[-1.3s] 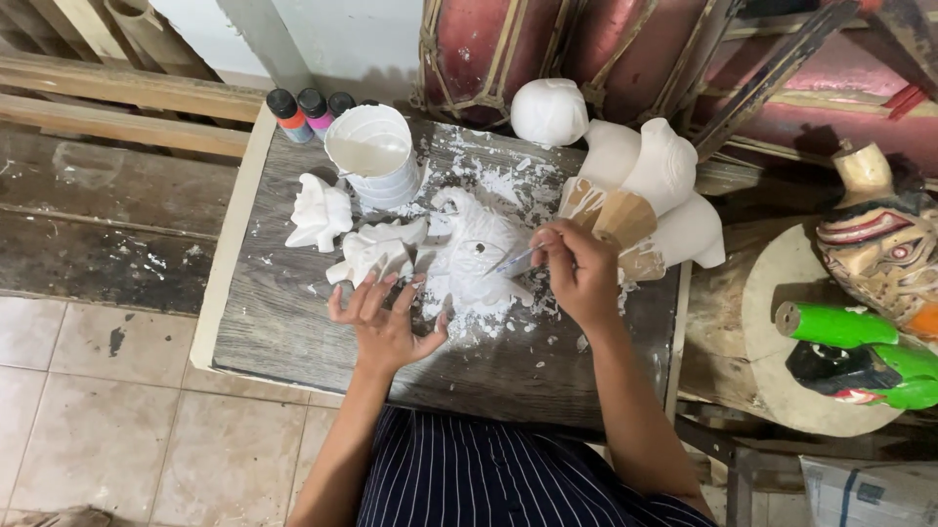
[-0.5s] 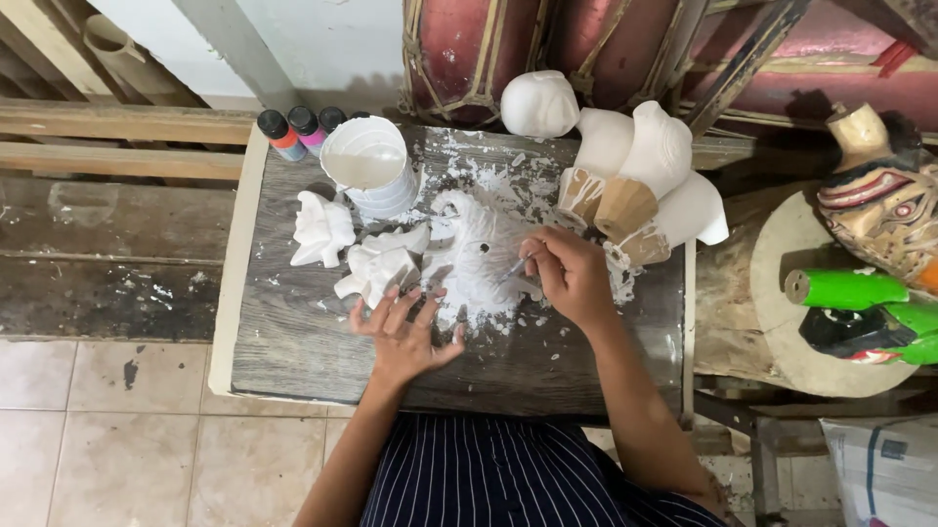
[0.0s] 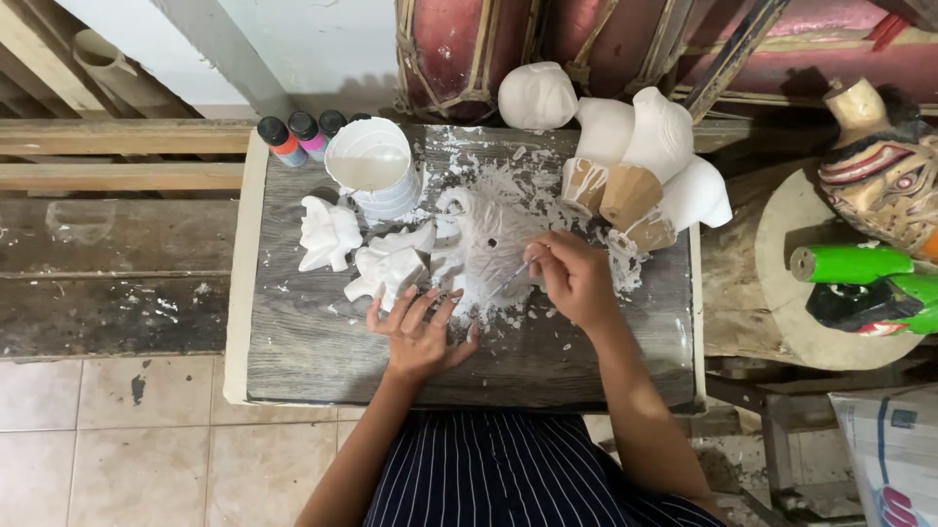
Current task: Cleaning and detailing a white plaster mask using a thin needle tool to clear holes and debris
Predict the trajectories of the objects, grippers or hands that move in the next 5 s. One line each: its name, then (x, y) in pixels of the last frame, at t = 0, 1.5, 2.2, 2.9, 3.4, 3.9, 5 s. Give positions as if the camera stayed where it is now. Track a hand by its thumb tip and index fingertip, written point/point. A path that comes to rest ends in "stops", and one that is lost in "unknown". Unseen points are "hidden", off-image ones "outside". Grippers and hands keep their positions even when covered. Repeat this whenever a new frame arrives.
thin paintbrush: (520, 269) (544, 256) (536, 263) (551, 245) (555, 243) (559, 208) (390, 138)
left hand: (474, 320)/(456, 295) (471, 325)/(460, 297) (471, 324)/(462, 297) (471, 322)/(461, 295) (470, 318)/(458, 292) (472, 322)/(460, 297) (447, 351)/(445, 324)
right hand: (534, 244)/(525, 262) (559, 225)/(550, 246) (548, 238)/(539, 254) (573, 207)/(561, 231) (577, 208)/(569, 229) (614, 174)/(586, 194) (426, 99)/(416, 120)

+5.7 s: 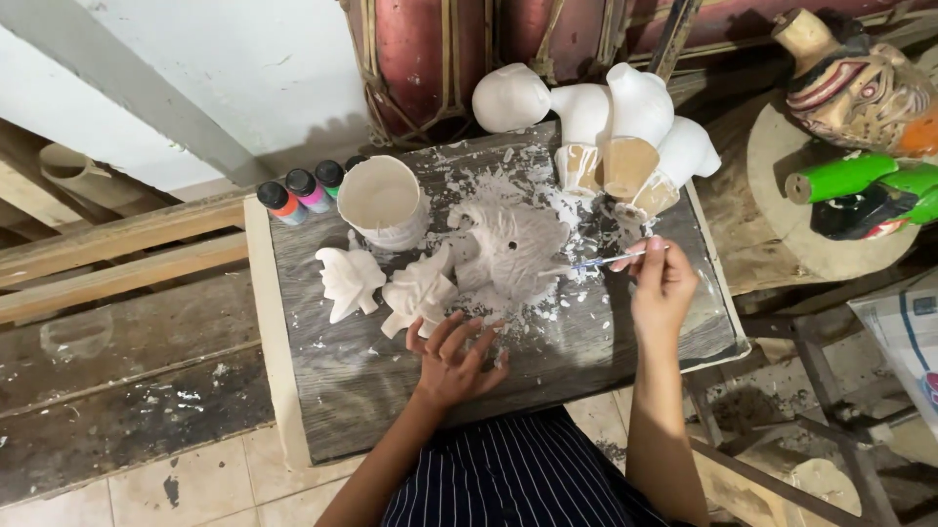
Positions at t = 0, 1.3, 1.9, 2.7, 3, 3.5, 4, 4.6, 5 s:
thin paintbrush: (594, 262) (612, 262) (603, 246) (623, 234) (624, 232) (627, 228) (620, 218) (612, 217) (602, 216)
left hand: (503, 351)/(500, 330) (500, 342)/(499, 320) (502, 337)/(489, 318) (494, 321)/(475, 307) (487, 320)/(467, 311) (537, 302)/(514, 298) (535, 304)/(514, 297) (536, 305)/(514, 295) (553, 295)/(519, 270)
right hand: (657, 235)/(629, 254) (660, 229)/(636, 252) (640, 212)/(623, 232) (643, 195)/(634, 216) (639, 194)/(630, 216) (639, 193)/(632, 218) (632, 179)/(626, 204) (618, 180)/(615, 204) (602, 183)/(601, 208)

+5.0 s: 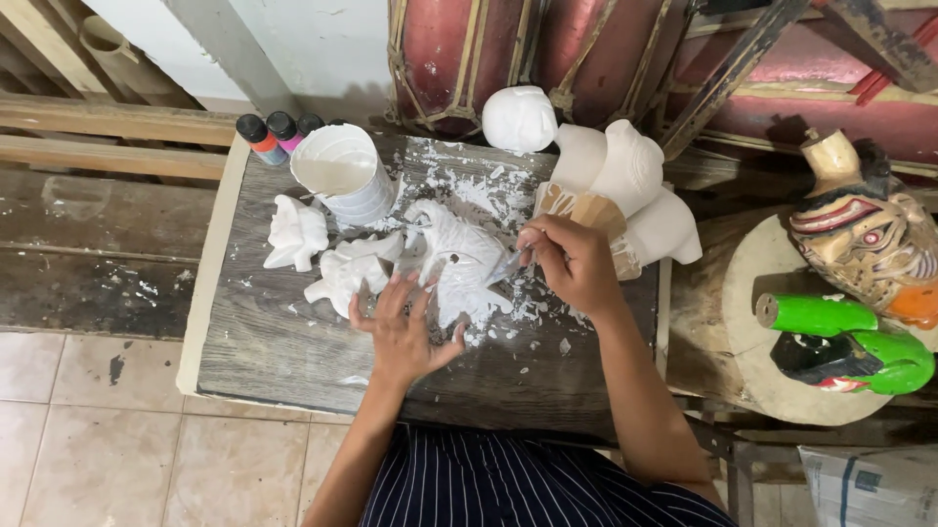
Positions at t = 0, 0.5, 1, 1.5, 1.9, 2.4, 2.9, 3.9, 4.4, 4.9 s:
thin paintbrush: (513, 259) (514, 255) (503, 263) (485, 253) (474, 253) (472, 256) (433, 250) (379, 241) (404, 247) (425, 265)
left hand: (465, 320)/(435, 283) (452, 298)/(427, 257) (440, 319)/(426, 279) (429, 299)/(415, 256) (403, 279)/(385, 230) (379, 279)/(367, 229) (324, 271)/(326, 223) (291, 270)/(299, 224) (307, 270)/(308, 227) (341, 279)/(349, 230)
right hand: (523, 227)/(517, 251) (526, 228)/(517, 250) (513, 235)/(508, 252) (496, 231)/(488, 248) (482, 233)/(477, 246) (490, 233)/(481, 246) (444, 224)/(436, 244) (400, 220)/(393, 235) (425, 226)/(413, 242) (447, 257)/(429, 262)

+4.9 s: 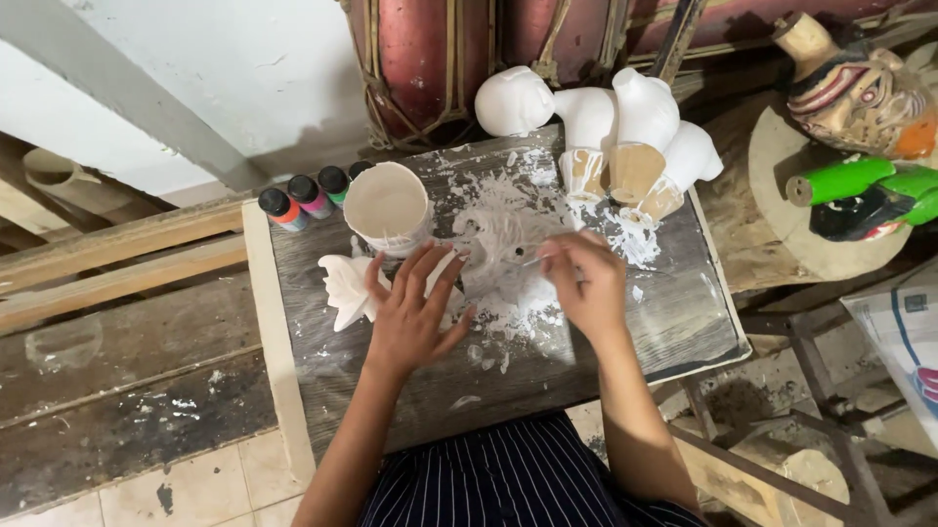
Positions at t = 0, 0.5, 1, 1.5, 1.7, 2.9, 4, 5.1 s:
thin paintbrush: (535, 261) (532, 269) (555, 265) (513, 230) (498, 233) (533, 194) (518, 174) (575, 185)
left hand: (474, 304)/(466, 255) (485, 303)/(476, 255) (475, 300)/(474, 263) (465, 307)/(460, 273) (466, 306)/(461, 271) (467, 294)/(463, 259) (479, 291)/(473, 257) (508, 282)/(495, 254)
right hand: (554, 245)/(537, 256) (547, 252)/(535, 267) (584, 249)/(565, 265) (522, 214)/(521, 221) (510, 220)/(506, 223) (562, 162)/(548, 185) (542, 124)/(532, 155) (604, 148)/(591, 174)

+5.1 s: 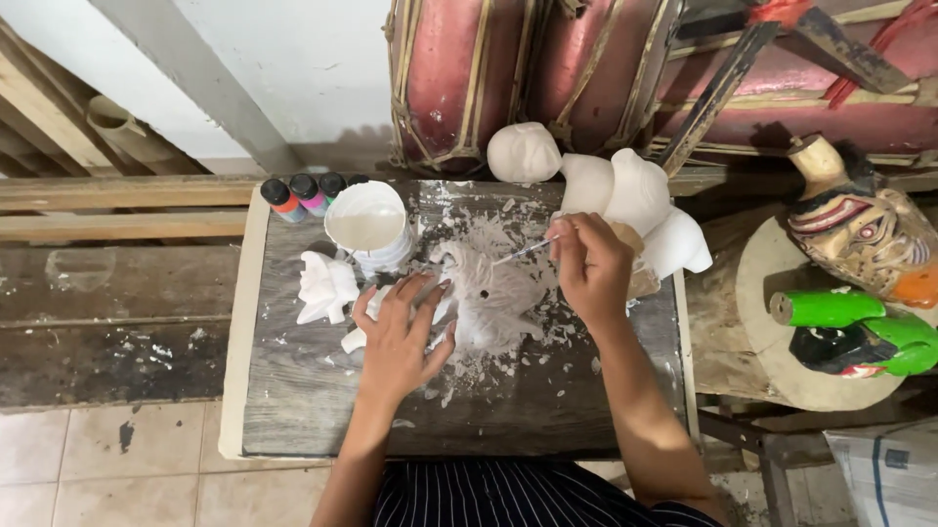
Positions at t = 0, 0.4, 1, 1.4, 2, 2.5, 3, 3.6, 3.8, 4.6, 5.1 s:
thin paintbrush: (531, 247) (521, 255) (525, 267) (519, 269) (530, 256) (529, 244) (525, 268) (549, 300) (550, 303) (449, 232) (362, 225)
left hand: (451, 322)/(443, 292) (456, 324)/(447, 292) (469, 329)/(461, 297) (471, 329)/(459, 300) (474, 325)/(461, 296) (473, 323)/(461, 292) (467, 321)/(451, 292) (433, 330)/(419, 297) (426, 329)/(416, 295) (396, 327)/(377, 290) (390, 344)/(379, 316)
right hand: (563, 220)/(549, 241) (539, 226)/(531, 245) (534, 246)/(528, 261) (527, 253)/(520, 261) (542, 234)/(534, 245) (548, 220)/(537, 234) (534, 247)/(526, 259) (582, 283)/(562, 298) (585, 292)/(568, 304) (522, 241)/(498, 239) (366, 219)/(366, 218)

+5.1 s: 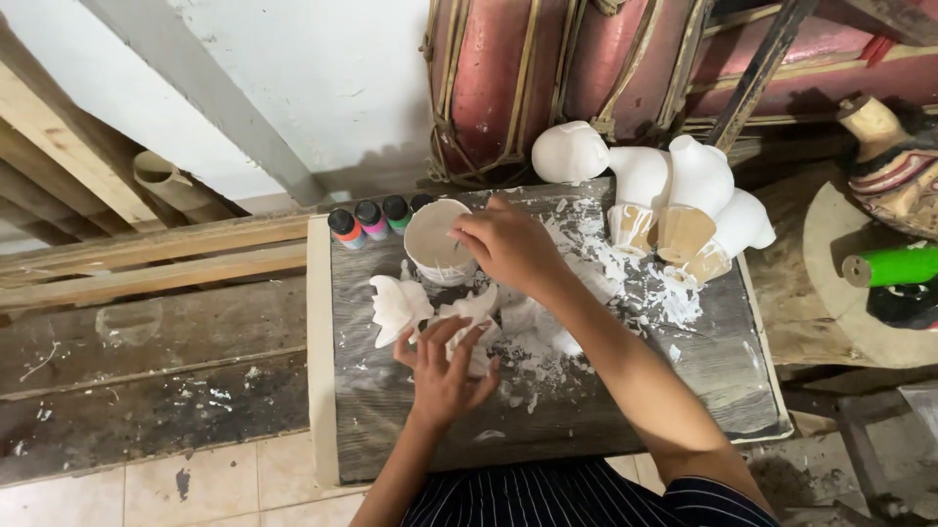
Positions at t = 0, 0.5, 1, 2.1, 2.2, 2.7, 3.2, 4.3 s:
thin paintbrush: (456, 242) (513, 257) (573, 269) (565, 269) (566, 264) (552, 255) (545, 252) (541, 248)
left hand: (494, 355)/(482, 328) (495, 359)/(484, 332) (505, 371)/(500, 355) (500, 369)/(510, 360) stops
right hand: (460, 235)/(458, 234) (567, 258)/(542, 262) (643, 279)/(615, 275) (602, 262)/(579, 266) (603, 257)/(580, 262) (571, 241)/(560, 252) (566, 238)/(553, 247) (557, 230)/(545, 247)

